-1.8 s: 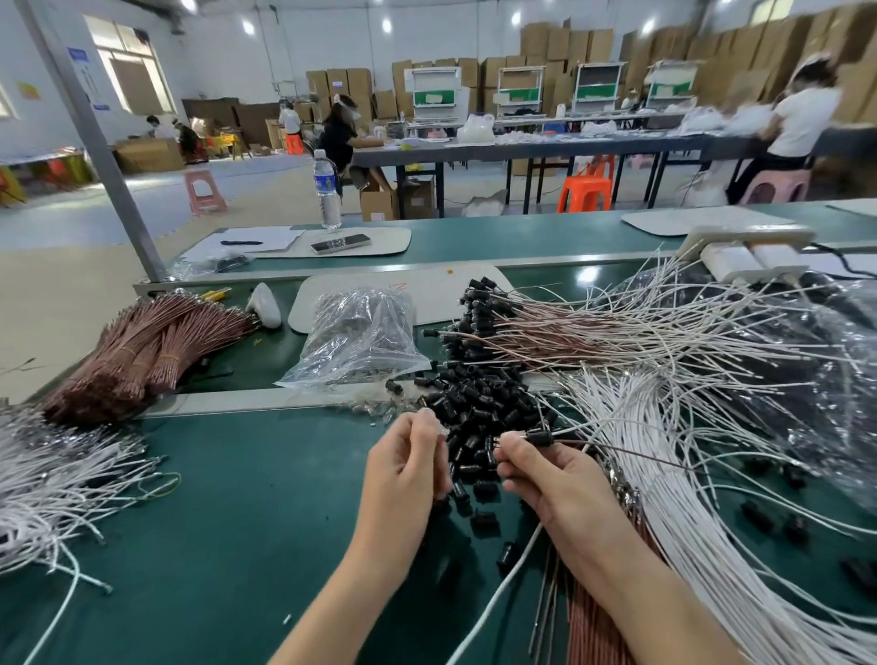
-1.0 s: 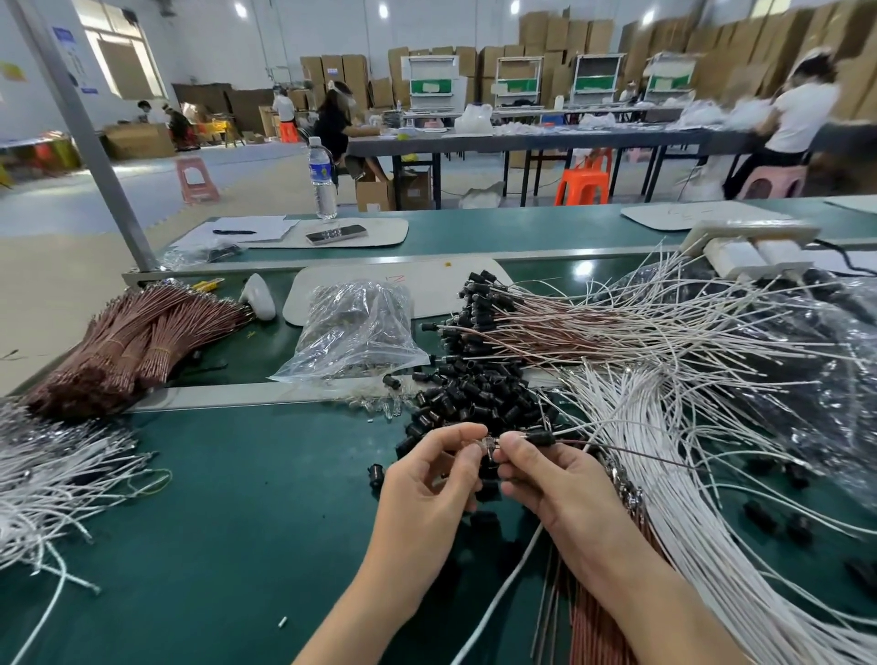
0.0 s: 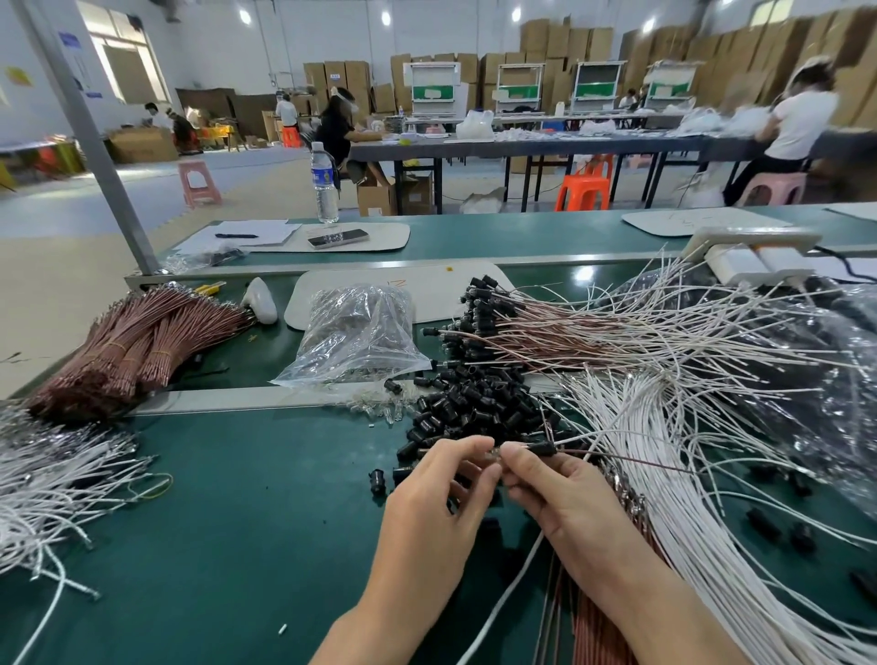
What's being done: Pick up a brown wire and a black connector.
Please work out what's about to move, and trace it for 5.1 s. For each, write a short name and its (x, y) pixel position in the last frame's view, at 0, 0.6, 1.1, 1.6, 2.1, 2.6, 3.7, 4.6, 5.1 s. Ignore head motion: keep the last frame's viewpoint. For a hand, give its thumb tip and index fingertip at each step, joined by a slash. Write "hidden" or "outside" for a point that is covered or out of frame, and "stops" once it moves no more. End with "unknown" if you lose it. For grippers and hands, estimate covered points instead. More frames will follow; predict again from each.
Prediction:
black connector with brown and white wires: (543, 450) (535, 450) (534, 450) (515, 442) (519, 446) (529, 456) (491, 420) hidden hidden
left hand: (498, 469)/(500, 445) (489, 473)/(483, 457) (487, 470)/(486, 458) (485, 467)/(484, 455) (474, 460)/(481, 441) (484, 462)/(459, 475) (379, 411)/(400, 402) (523, 418)/(511, 439) (564, 514)/(563, 506)
right hand: (507, 450)/(488, 455) (498, 455)/(484, 469) (498, 451)/(481, 465) (511, 441)/(477, 441) (504, 445)/(480, 435) (497, 457)/(491, 452) (553, 421)/(531, 405) (644, 378)/(623, 370) (613, 400)/(593, 386)

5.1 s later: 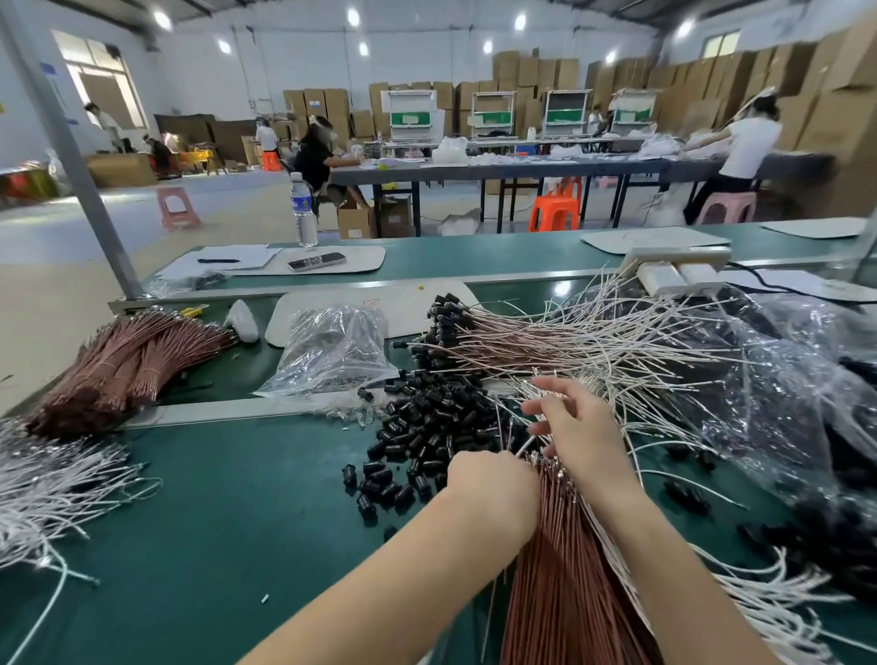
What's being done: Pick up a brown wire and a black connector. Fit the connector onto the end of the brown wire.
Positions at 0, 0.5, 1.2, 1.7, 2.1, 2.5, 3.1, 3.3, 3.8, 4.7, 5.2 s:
brown wire: hidden (467, 551) (381, 417) (324, 440) (327, 439) (342, 443) (386, 434) (361, 435) (400, 444) (408, 415) (421, 422)
black connector: hidden hidden hidden (474, 421) (476, 412) (465, 419) (453, 426) (438, 440) (452, 423) (469, 411) (462, 417)
left hand: (508, 492)/(509, 488) (498, 455)/(491, 482) (377, 393)/(383, 400) (374, 422)/(378, 416) (384, 418)/(389, 420) (400, 424)/(405, 429) (414, 430)/(416, 440) (421, 434)/(424, 436) (383, 418)/(392, 431) (376, 412)/(389, 407) (393, 417)/(406, 420)
right hand: (548, 395)/(530, 383) (541, 379)/(530, 361) (470, 410)/(477, 402) (462, 413)/(465, 408) (473, 409)/(463, 394) (467, 427)/(464, 385) (454, 434)/(461, 389) (437, 449)/(441, 402) (458, 437)/(465, 388) (463, 427)/(464, 388) (460, 433)/(460, 394)

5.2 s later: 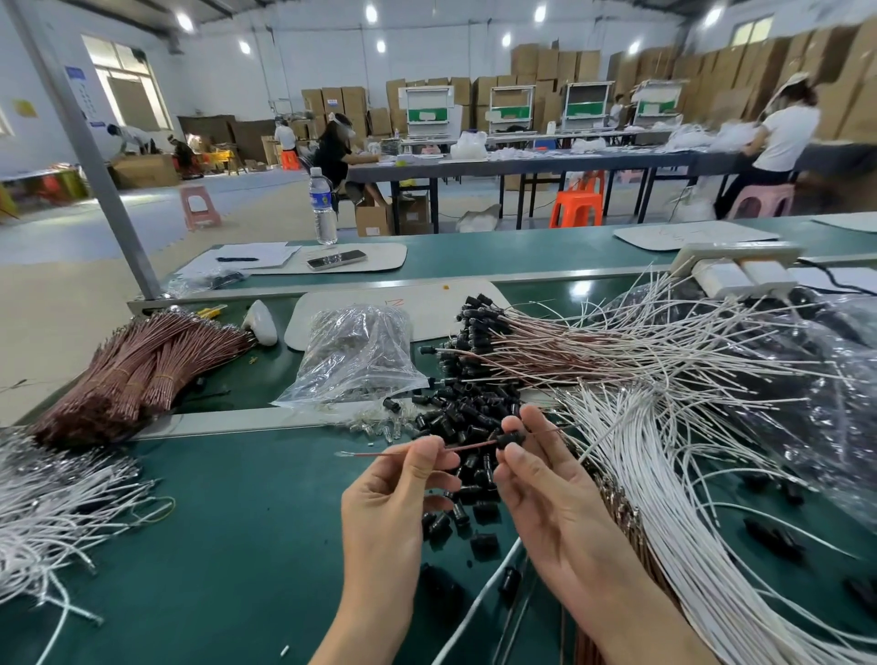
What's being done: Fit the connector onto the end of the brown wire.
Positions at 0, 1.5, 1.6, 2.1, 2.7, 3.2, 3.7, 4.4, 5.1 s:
brown wire: (463, 447) (661, 410) (657, 409) (658, 415) (672, 407) (624, 411) (635, 420) (592, 415) (580, 422)
black connector: (510, 440) (654, 413) (650, 413) (650, 419) (666, 409) (602, 419) (619, 424) (571, 424) (558, 431)
white wire: hidden hidden hidden hidden (548, 287) (417, 423) (414, 428) (371, 483) (369, 485)
left hand: (433, 442)/(446, 444) (549, 427)/(542, 423) (560, 424)/(546, 417) (571, 434)/(565, 435) (520, 239)/(527, 252) (280, 432)/(284, 452) (501, 434)/(508, 410) (462, 471)/(468, 461) (462, 476)/(468, 470)
right hand: (509, 460)/(506, 413) (650, 412)/(665, 384) (648, 411)/(662, 383) (649, 417)/(660, 389) (660, 415)/(662, 376) (596, 423)/(602, 385) (616, 424)/(616, 398) (566, 441)/(566, 399) (561, 436)/(555, 410)

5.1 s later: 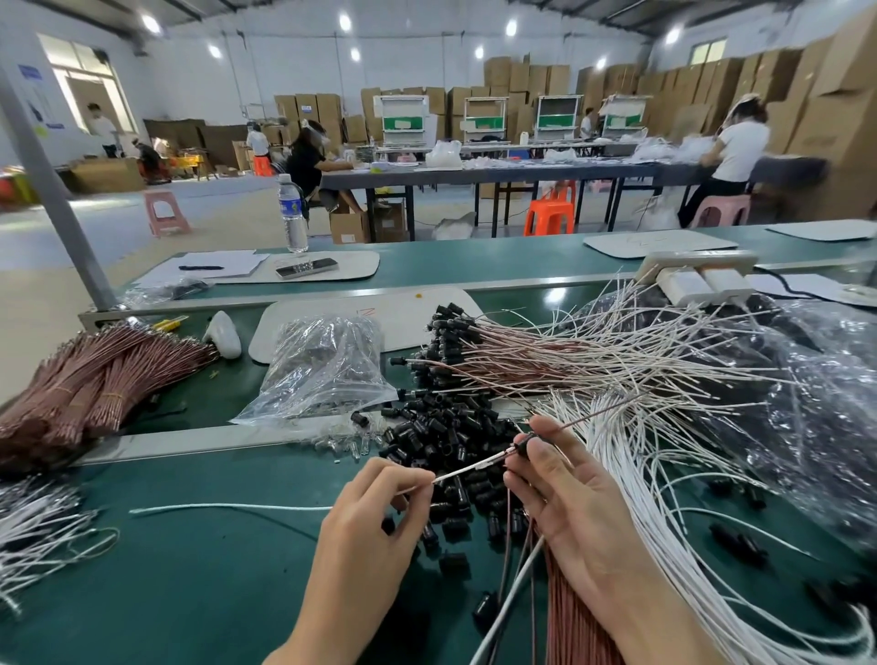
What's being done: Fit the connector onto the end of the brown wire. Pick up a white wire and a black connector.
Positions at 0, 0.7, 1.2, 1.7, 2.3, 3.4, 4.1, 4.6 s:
brown wire: (548, 435) (537, 442) (533, 450) (531, 448) (528, 452) (521, 461) (515, 459) (513, 459)
black connector: (526, 444) (516, 454) (514, 457) (512, 455) (513, 455) (503, 466) (493, 465) (492, 467)
white wire: (329, 509) (326, 519) (324, 525) (320, 527) (319, 534) (319, 546) (323, 546) (320, 552)
left hand: (429, 495)/(435, 488) (434, 496)/(440, 492) (439, 499)/(440, 496) (430, 495)/(434, 491) (431, 498)/(429, 501) (449, 496)/(446, 491) (444, 500)/(442, 506) (450, 499)/(448, 497)
right hand: (529, 450)/(523, 423) (518, 459)/(515, 422) (516, 458)/(507, 435) (512, 462)/(500, 438) (512, 471)/(500, 443) (499, 476)/(492, 446) (489, 475)/(477, 445) (488, 473)/(474, 445)

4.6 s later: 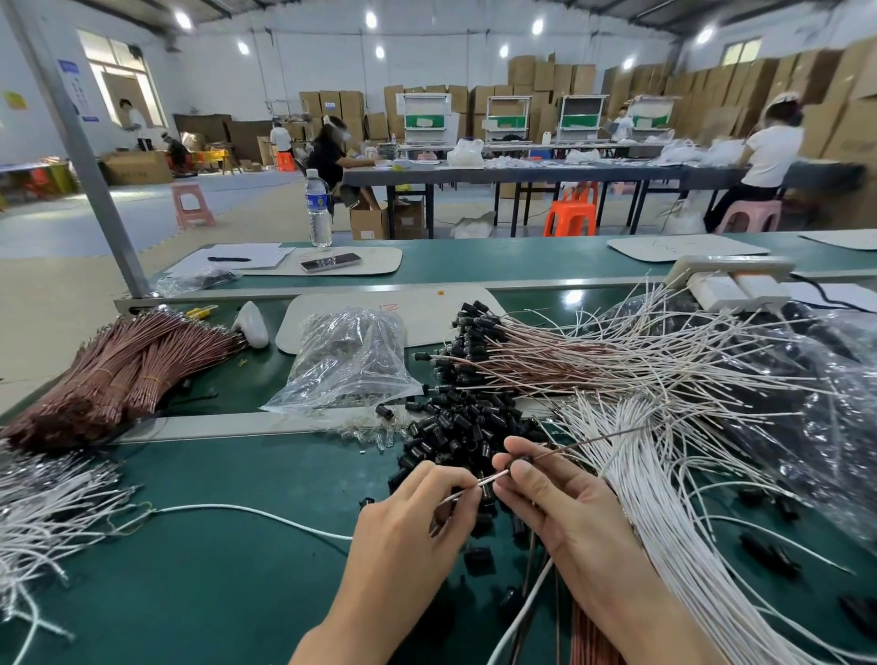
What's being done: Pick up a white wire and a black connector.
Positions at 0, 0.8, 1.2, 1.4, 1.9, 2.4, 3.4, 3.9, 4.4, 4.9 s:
brown wire: (541, 457) (540, 454) (532, 453) (524, 459) (517, 460) (533, 446) (561, 445) (548, 449) stops
black connector: (521, 463) (522, 462) (510, 464) (503, 467) (501, 468) (507, 461) (547, 450) (524, 461) (509, 468) (505, 471)
white wire: (352, 537) (356, 538) (355, 539) (357, 537) (390, 512) (447, 492) (513, 462) (533, 455) (540, 449) (545, 447)
left hand: (479, 492)/(477, 491) (481, 504)/(479, 507) (478, 501)/(465, 508) (481, 499)/(475, 499) (474, 490)/(475, 485) (475, 490)/(471, 481) (461, 494)/(467, 486) (465, 488)/(467, 481) (488, 503)/(479, 477) (478, 494)/(477, 490)
right hand: (516, 470)/(503, 442) (517, 464)/(505, 436) (503, 473)/(490, 446) (495, 480)/(483, 449) (499, 476)/(488, 445) (502, 469)/(493, 437) (545, 456)/(534, 432) (515, 468)/(505, 439) (503, 473)/(493, 443) (499, 476)/(487, 446)

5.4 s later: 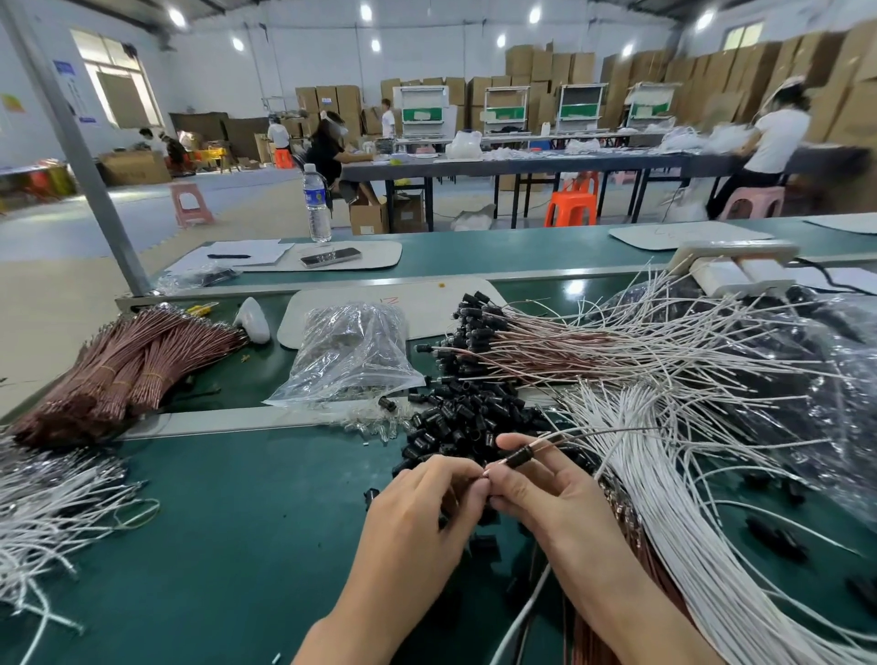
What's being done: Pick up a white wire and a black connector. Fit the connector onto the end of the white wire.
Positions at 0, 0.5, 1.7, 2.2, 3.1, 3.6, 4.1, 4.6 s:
white wire: (551, 439) (555, 439) (553, 441) (555, 447) (560, 442) (556, 441) (555, 438) (573, 449)
left hand: (485, 485)/(485, 483) (473, 476)/(478, 473) (474, 476)/(481, 475) (468, 479)/(476, 480) (472, 484)/(477, 492) (476, 486)/(479, 494) stops

